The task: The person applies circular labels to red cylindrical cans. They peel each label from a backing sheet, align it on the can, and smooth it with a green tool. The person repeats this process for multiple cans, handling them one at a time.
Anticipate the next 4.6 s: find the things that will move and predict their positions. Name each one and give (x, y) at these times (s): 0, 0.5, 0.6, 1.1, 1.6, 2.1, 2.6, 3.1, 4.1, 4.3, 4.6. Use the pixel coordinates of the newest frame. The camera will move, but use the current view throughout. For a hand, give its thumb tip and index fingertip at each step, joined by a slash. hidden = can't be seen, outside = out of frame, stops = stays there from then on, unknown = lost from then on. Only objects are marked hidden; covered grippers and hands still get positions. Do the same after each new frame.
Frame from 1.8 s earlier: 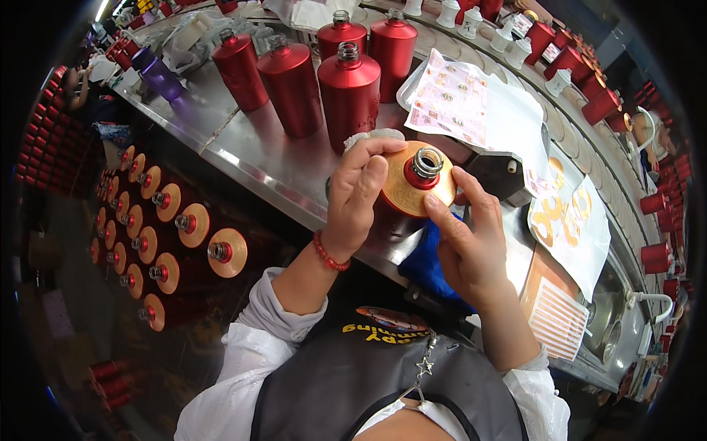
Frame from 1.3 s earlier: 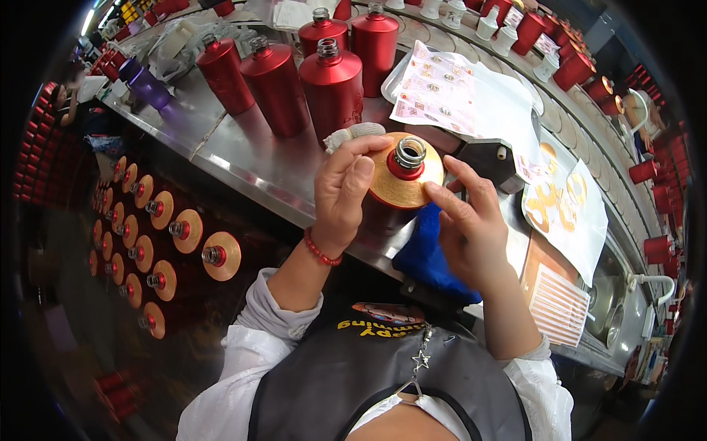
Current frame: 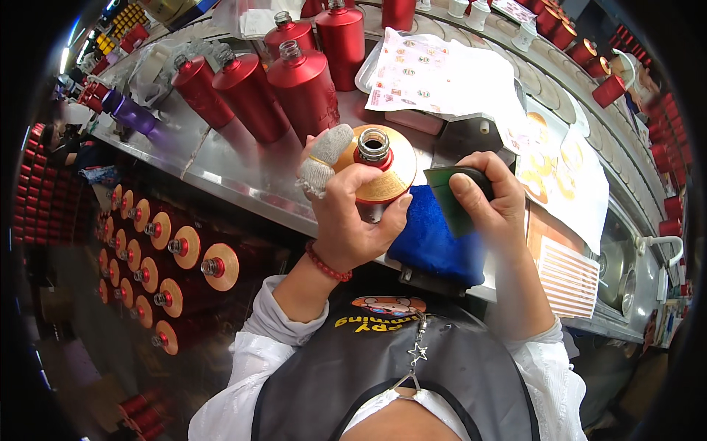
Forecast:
red bottle with gold shoulder: (374, 182) (370, 182) (374, 180) (369, 177) (365, 175) (371, 174) (383, 181) (385, 173) (392, 180) stops
green scraper with black grip: (455, 196) hidden hidden hidden (445, 152) (407, 125) (414, 124) (424, 123) (434, 106) (415, 111) (389, 104)
left hand: (405, 198)/(371, 168) (318, 165)/(331, 130) (340, 173)/(359, 138) (365, 180)/(356, 135) (386, 205)/(337, 127) (377, 202)/(340, 128) (394, 212)/(365, 135) (399, 220)/(370, 125) (425, 211)/(387, 126) (407, 219)/(390, 129) (388, 218)/(384, 132)
right hand: (451, 178)/(455, 175) (437, 195)/(399, 171) (427, 203)/(389, 179) (410, 199)/(398, 171) (438, 139)/(444, 125) (398, 115)/(398, 95) (402, 115)/(399, 97) (409, 117)/(409, 105) (422, 90)/(414, 81) (402, 101)/(397, 88) (376, 101)/(369, 85)

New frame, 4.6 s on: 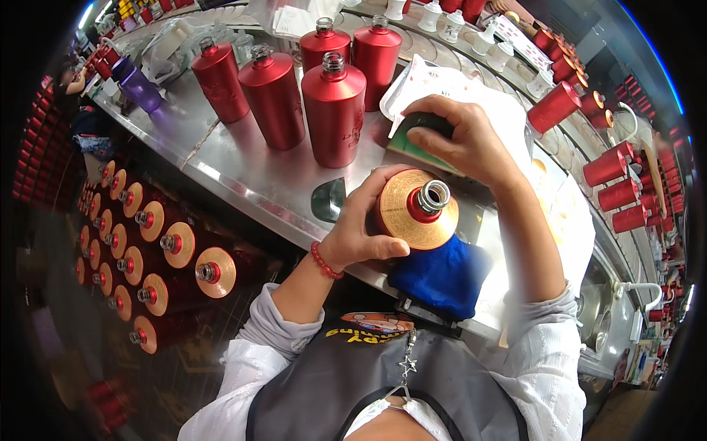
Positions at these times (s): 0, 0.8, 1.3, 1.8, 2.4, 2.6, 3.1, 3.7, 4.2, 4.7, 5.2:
green scraper with black grip: (423, 141) (393, 154) (443, 150) (470, 218) (427, 231) (413, 255) (468, 217) (402, 157) (474, 195) hidden hidden
left hand: (411, 252)/(410, 166) (417, 240)/(413, 164) (409, 237)/(406, 165) (413, 254)/(390, 160) (430, 236)/(376, 170) (434, 231)/(370, 173) (434, 245)/(383, 172) (423, 267)/(400, 178) (415, 256)/(396, 157) (424, 248)/(441, 241) (414, 245)/(413, 224)
right hand: (413, 137)/(407, 118) (391, 143)/(381, 128) (430, 139)/(423, 128) (459, 223)/(470, 209) (444, 257)/(440, 247) (431, 268)/(427, 256) (466, 201)/(471, 194) (385, 152)/(383, 141) (470, 194)/(443, 156) (442, 242)/(443, 170) (430, 248)/(442, 175)

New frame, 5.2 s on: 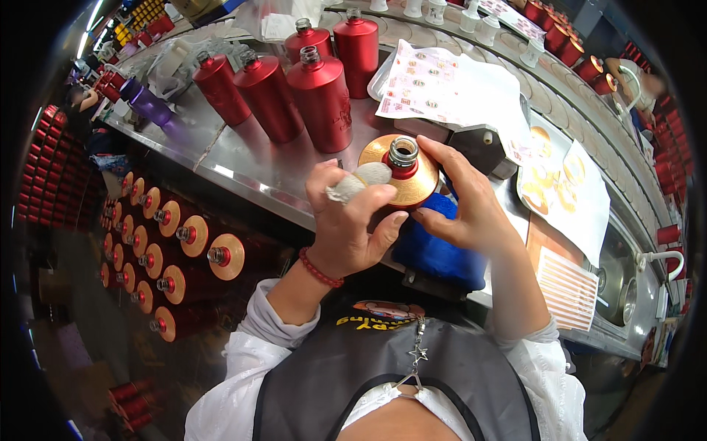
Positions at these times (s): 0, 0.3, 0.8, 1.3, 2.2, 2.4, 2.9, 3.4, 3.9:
red bottle with gold shoulder: (395, 185) (394, 183) (395, 188) (461, 222) (467, 209) (468, 207) (471, 206) stops
clear label with gold lettering: hidden hidden hidden (527, 155) (515, 147) (515, 117) (481, 99) (554, 144) (488, 209)
left hand: (401, 210)/(390, 186) (415, 213)/(412, 193) (398, 220)/(364, 136) (473, 156)/(478, 167) (482, 154)/(472, 158) (480, 154)/(471, 156) (455, 267)/(448, 175) (445, 270)/(452, 190) (449, 259)/(445, 178)
right hand: (421, 214)/(422, 139) (418, 214)/(421, 140) (413, 222)/(427, 147) (491, 213)/(488, 186) (534, 138)/(537, 136) (535, 104)/(538, 104) (497, 87)/(500, 85) (584, 149)/(596, 146) (503, 156)/(511, 154)

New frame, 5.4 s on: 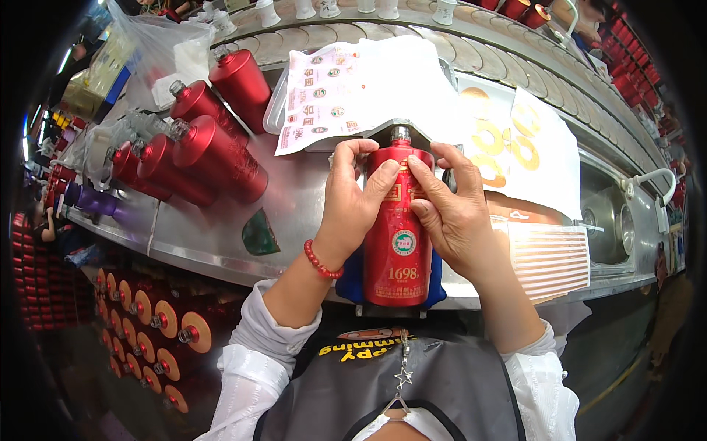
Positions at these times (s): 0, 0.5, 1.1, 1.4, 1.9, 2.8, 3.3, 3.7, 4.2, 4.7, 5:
green scraper with black grip: hidden hidden hidden hidden hidden hidden (471, 224) (400, 187) (436, 202) (428, 264) (451, 272)
dark green scraper: (260, 234) (260, 234) (260, 234) (260, 234) (260, 234) (260, 234) (260, 234) (262, 227) (346, 204) (380, 267) (347, 270)
left hand: (390, 168)/(374, 150) (388, 169)/(372, 149) (393, 283)/(373, 186) (389, 278)/(365, 181) (387, 189)/(371, 156) (389, 280)/(360, 187) (405, 309)/(412, 237) (278, 236)/(255, 215) (351, 201)/(340, 176) (375, 254)/(362, 227) (360, 259)/(347, 234)
right hand: (416, 203)/(416, 165) (421, 193)/(438, 150) (408, 278)/(434, 190) (409, 285)/(435, 191) (419, 202)/(438, 162) (410, 282)/(435, 197) (450, 237)/(456, 203) (404, 176)/(402, 161) (434, 191)/(434, 173) (433, 251)/(436, 226) (444, 262)/(447, 239)

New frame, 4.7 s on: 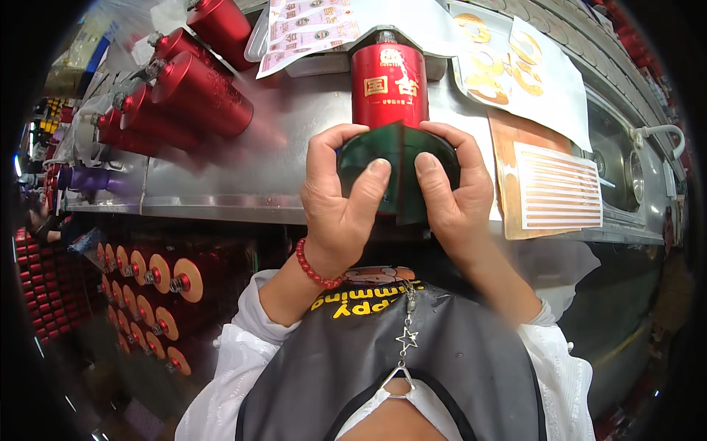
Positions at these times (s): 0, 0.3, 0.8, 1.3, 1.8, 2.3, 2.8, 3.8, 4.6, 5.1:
green scraper with black grip: (428, 171) (455, 182) (459, 140) (418, 51) (443, 192) hidden hidden hidden hidden hidden
dark green scraper: (369, 168) (330, 171) (322, 122) (337, 89) (337, 108) (300, 148) (303, 148) (309, 149) stops
thin gold strip: hidden hidden hidden hidden hidden hidden hidden (409, 226) (400, 206) (399, 206)
left hand: (365, 157)/(348, 130) (348, 164)/(331, 139) (337, 112)/(327, 93) (340, 77)/(335, 62) (337, 97)/(333, 78) (302, 146)/(288, 124) (433, 261)/(433, 230) (389, 222)/(377, 217) (377, 202)/(355, 203) (379, 203)/(355, 205)
right hand: (432, 154)/(433, 128) (446, 169)/(447, 146) (447, 123)/(446, 103) (419, 66)/(416, 48) (432, 192)/(430, 172) (527, 183)/(520, 165) (560, 237)/(561, 227) (433, 220)/(445, 211) (419, 203)/(433, 196) (420, 204)/(433, 200)

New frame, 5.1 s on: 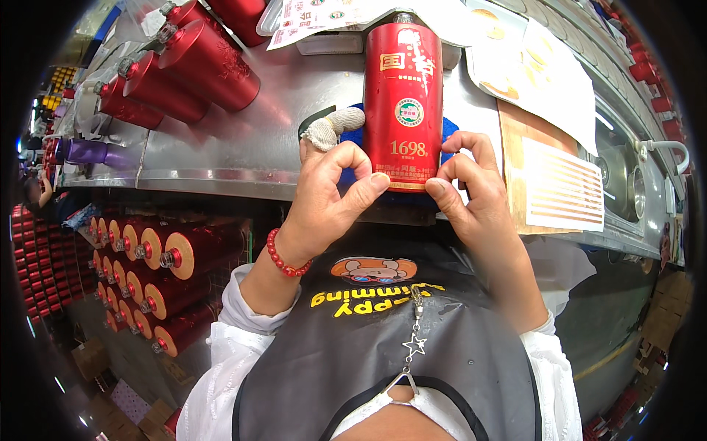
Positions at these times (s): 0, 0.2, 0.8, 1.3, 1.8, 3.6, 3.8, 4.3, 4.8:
clear label with gold lettering: (409, 107) (409, 107) (409, 107) (409, 107) (409, 107) (408, 105) (391, 103) (380, 103) (375, 104)
thin gold strip: (407, 186) (406, 186) (403, 186) (402, 186) (402, 183) (433, 185) (420, 185) (421, 184) (428, 183)
left hand: (386, 180)/(361, 182) (385, 179)/(361, 182) (377, 178)/(360, 180) (367, 176)/(356, 182) (354, 170)/(346, 168) (394, 197)/(416, 200) (380, 198)/(394, 212) (380, 200)/(398, 209) (386, 200)/(400, 209)
right hand: (427, 186)/(440, 183) (426, 185)/(441, 183) (427, 185)/(441, 184) (427, 185)/(445, 184) (428, 183)/(449, 186) (445, 191)/(457, 194) (446, 191)/(455, 194) (446, 187)/(458, 191) (446, 188)/(452, 189)

